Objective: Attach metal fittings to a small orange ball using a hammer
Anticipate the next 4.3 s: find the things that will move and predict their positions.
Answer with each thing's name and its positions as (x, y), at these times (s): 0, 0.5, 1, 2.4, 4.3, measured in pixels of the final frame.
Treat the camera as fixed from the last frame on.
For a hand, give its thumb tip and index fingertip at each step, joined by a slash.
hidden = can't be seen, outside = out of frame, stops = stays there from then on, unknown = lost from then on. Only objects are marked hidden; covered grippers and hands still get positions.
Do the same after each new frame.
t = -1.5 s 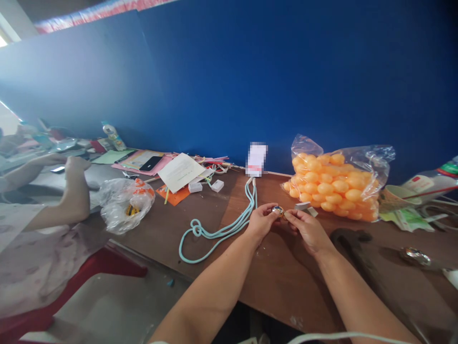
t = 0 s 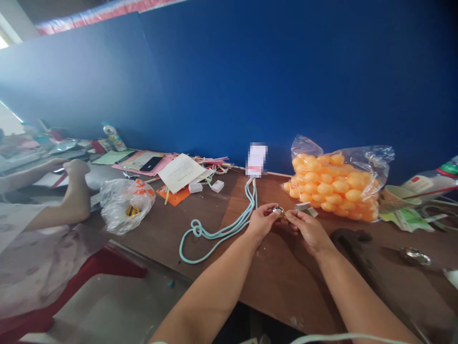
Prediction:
claw hammer: (359, 260) (359, 260) (359, 260) (359, 260) (356, 249)
right hand: (286, 213)/(286, 217) (286, 213)/(285, 216) (285, 214)/(285, 217) (287, 211)/(288, 215) (360, 263)/(348, 263)

